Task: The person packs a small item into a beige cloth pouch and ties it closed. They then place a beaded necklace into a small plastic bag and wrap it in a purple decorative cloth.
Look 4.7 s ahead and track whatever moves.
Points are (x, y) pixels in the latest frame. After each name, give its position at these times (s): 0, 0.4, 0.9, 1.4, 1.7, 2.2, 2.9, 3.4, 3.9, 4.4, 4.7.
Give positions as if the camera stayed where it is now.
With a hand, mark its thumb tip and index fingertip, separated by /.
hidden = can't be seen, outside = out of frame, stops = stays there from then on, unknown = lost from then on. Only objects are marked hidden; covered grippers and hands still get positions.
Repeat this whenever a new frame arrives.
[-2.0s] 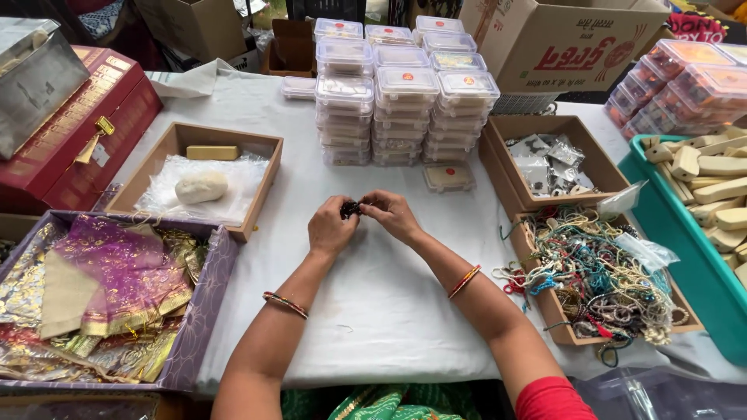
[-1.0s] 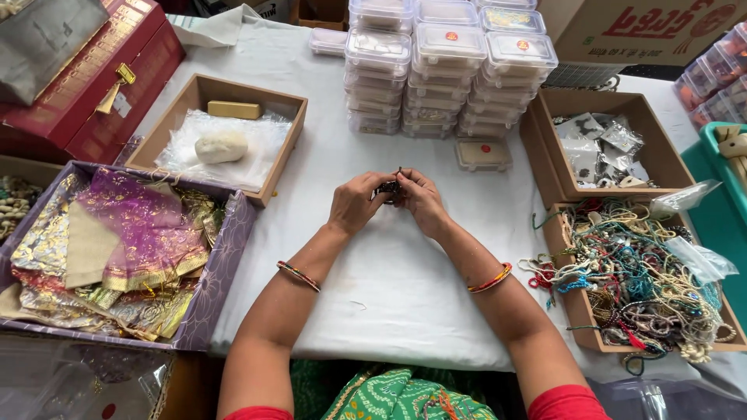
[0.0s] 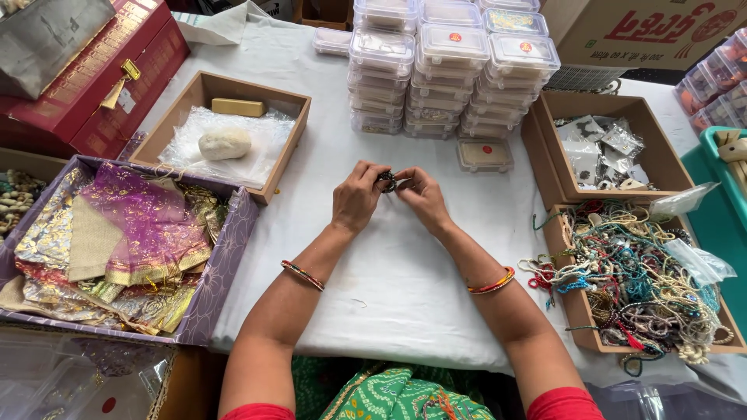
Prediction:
off-white oval stone: (224, 144) (224, 144) (224, 144) (224, 144) (224, 144) (224, 144) (224, 144) (224, 144) (230, 138) (201, 122) (201, 124)
left hand: (387, 180)/(386, 168) (376, 169)/(378, 164) (388, 178)/(386, 176) (386, 177)/(385, 176) (382, 176)/(378, 174) (386, 179)/(389, 176) (382, 180)/(374, 169) (358, 141)/(350, 134) (231, 147)/(229, 136) (243, 137)/(212, 101) (247, 127)/(216, 95)
right hand: (399, 188)/(396, 179) (392, 193)/(395, 185) (402, 177)/(405, 172) (401, 180)/(400, 172) (392, 184)/(393, 179) (393, 184)/(392, 176) (388, 181)/(380, 162) (399, 174)/(392, 163) stops

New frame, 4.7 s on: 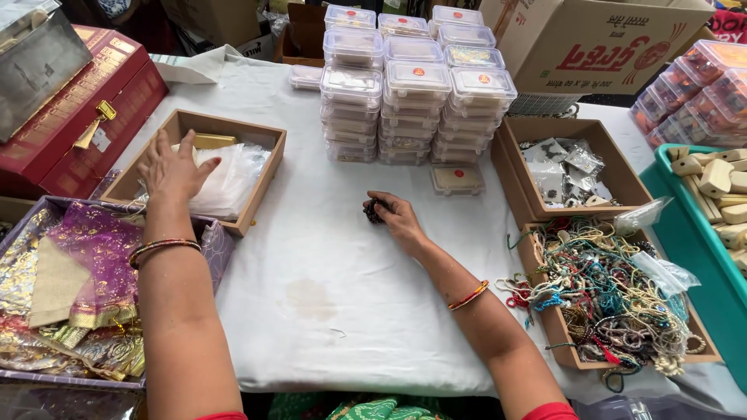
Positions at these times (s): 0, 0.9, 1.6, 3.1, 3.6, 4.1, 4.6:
dark beaded necklace: (372, 210) (374, 216) (390, 196) hidden hidden (360, 212) (361, 218)
small clear plastic bag: hidden (247, 143) (338, 151) (351, 206) (359, 206) (368, 206) (368, 196)
left hand: (221, 161)/(189, 130) (221, 110)/(218, 112) (324, 158)/(319, 154) (344, 201)/(348, 194) (370, 218)/(372, 205) (361, 221)/(370, 198) (369, 206)/(356, 171)
right hand: (375, 204)/(369, 193) (375, 208)/(369, 197) (394, 190)/(393, 176) (385, 220)/(360, 199) (367, 223)/(354, 218) (369, 216)/(367, 214) (377, 204)/(377, 205)

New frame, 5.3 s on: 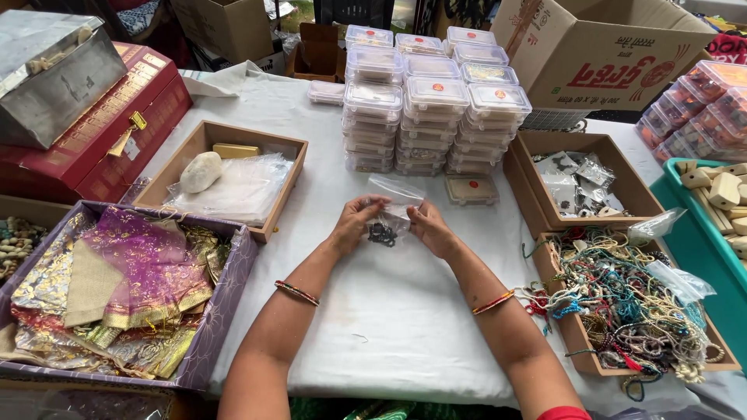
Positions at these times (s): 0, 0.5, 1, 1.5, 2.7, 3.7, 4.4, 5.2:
dark beaded necklace: (382, 234) (381, 235) (386, 211) (384, 211) hidden (390, 214) (385, 218) (390, 225)
small clear plastic bag: (390, 210) (387, 211) (377, 186) (374, 188) (379, 210) (395, 207) (392, 208) (391, 218)
left hand: (380, 202)/(389, 201) (371, 197)/(388, 200) (381, 209)/(380, 191) (372, 192)/(383, 194) (367, 200)/(379, 196) (398, 226)/(392, 204) (396, 222)/(389, 207) (378, 208)/(383, 206)
right hand: (412, 207)/(401, 194) (403, 207)/(423, 176) (401, 208)/(398, 197) (406, 205)/(411, 199) (392, 222)/(393, 210) (409, 200)/(417, 186) (398, 208)/(396, 201) (398, 208)/(395, 201)

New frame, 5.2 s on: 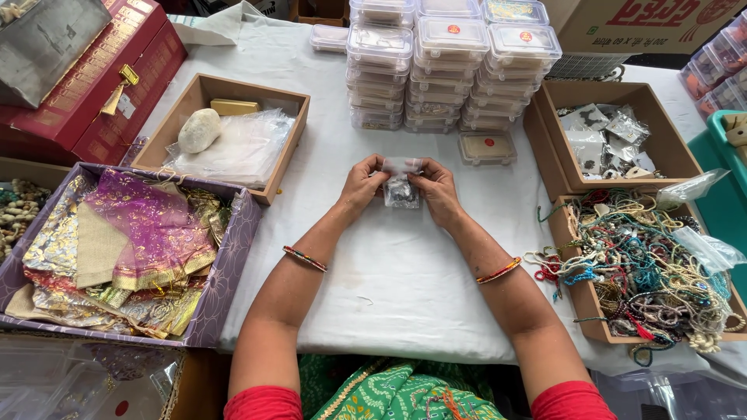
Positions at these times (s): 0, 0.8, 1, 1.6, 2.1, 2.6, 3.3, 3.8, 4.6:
dark beaded necklace: (400, 191) (402, 185) (399, 184) (393, 175) (394, 173) (396, 173) (406, 166) hidden hidden
small clear plastic bag: (402, 183) (403, 174) (400, 174) (399, 169) (397, 168) (399, 169) (407, 163) (426, 144) (426, 150)
purple sheer pouch with gold trim: (153, 228) (153, 228) (153, 228) (153, 228) (153, 228) (167, 235) (312, 128) (391, 160) (379, 172)
left hand: (388, 172)/(393, 170) (398, 179)/(396, 165) (397, 179)/(394, 165) (391, 161)/(389, 160) (398, 168)/(384, 164) (186, 173)/(153, 161) (300, 101)/(289, 68) (389, 166)/(363, 132) (367, 155)/(359, 144)
right hand: (410, 173)/(407, 165) (407, 177)/(412, 150) (403, 179)/(404, 160) (402, 180)/(399, 169) (402, 178)/(400, 169) (402, 178)/(401, 170) (410, 172)/(411, 167) (427, 150)/(428, 146) (431, 158)/(432, 154)

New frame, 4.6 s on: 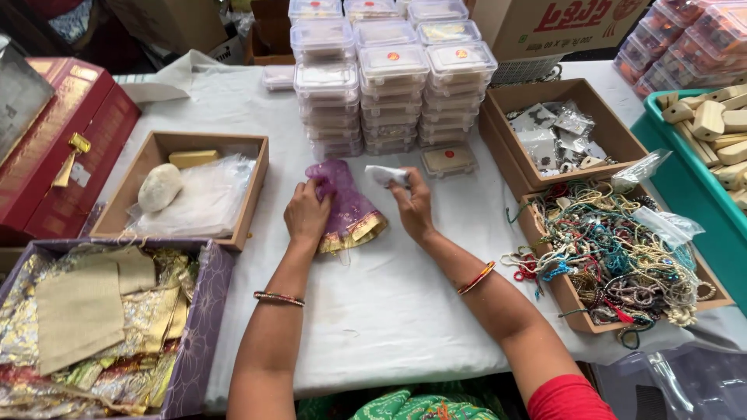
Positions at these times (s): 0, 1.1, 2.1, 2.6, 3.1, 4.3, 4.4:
small clear plastic bag: (386, 176) (392, 181) (350, 205) (357, 206) (364, 206) hidden hidden
purple sheer pouch with gold trim: (343, 205) (337, 197) (328, 197) (337, 196) (334, 199) (329, 190) (329, 188)
left hand: (331, 188)/(322, 178) (356, 241)/(351, 217) (328, 198)/(327, 203) (343, 214)/(340, 214) (347, 213)/(345, 214) (359, 214)/(359, 205) (358, 213)/(358, 205)
right hand: (392, 183)/(393, 180) (398, 187)/(398, 186) (357, 226)/(349, 217) (367, 230)/(369, 226) (362, 227)/(361, 223) (360, 234)/(359, 223) (351, 219)/(350, 207)

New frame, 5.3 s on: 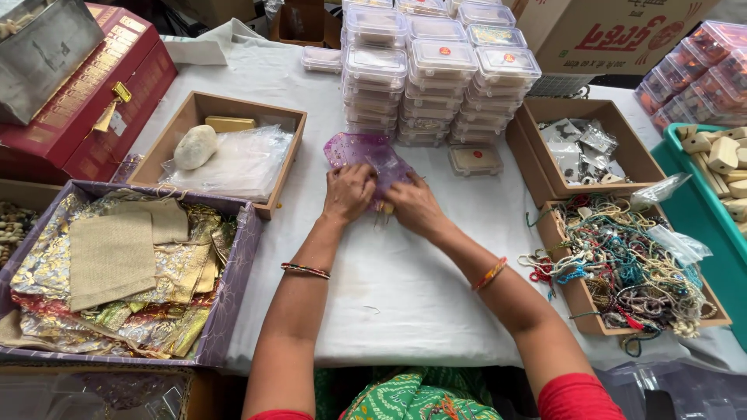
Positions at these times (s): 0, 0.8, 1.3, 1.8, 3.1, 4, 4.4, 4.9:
dark beaded necklace: hidden hidden (378, 178) hidden (369, 204) stops
small clear plastic bag: (379, 161) (405, 155) (379, 169) (384, 175) (369, 203) stops
purple sheer pouch with gold trim: (365, 163) (402, 142) (411, 140) (414, 160) (412, 178) (408, 180) (412, 182) (413, 183)
left hand: (374, 181)/(372, 174) (375, 187)/(382, 155) (386, 195)/(388, 173) (389, 183)/(381, 164) (373, 187)/(370, 176) (380, 197)/(354, 168) (378, 196)/(361, 181) (362, 188)/(364, 180)
right hand: (396, 197)/(387, 197) (433, 89)/(425, 98) (453, 83)/(443, 90) (450, 158)/(451, 140) (448, 169)/(450, 160) stops

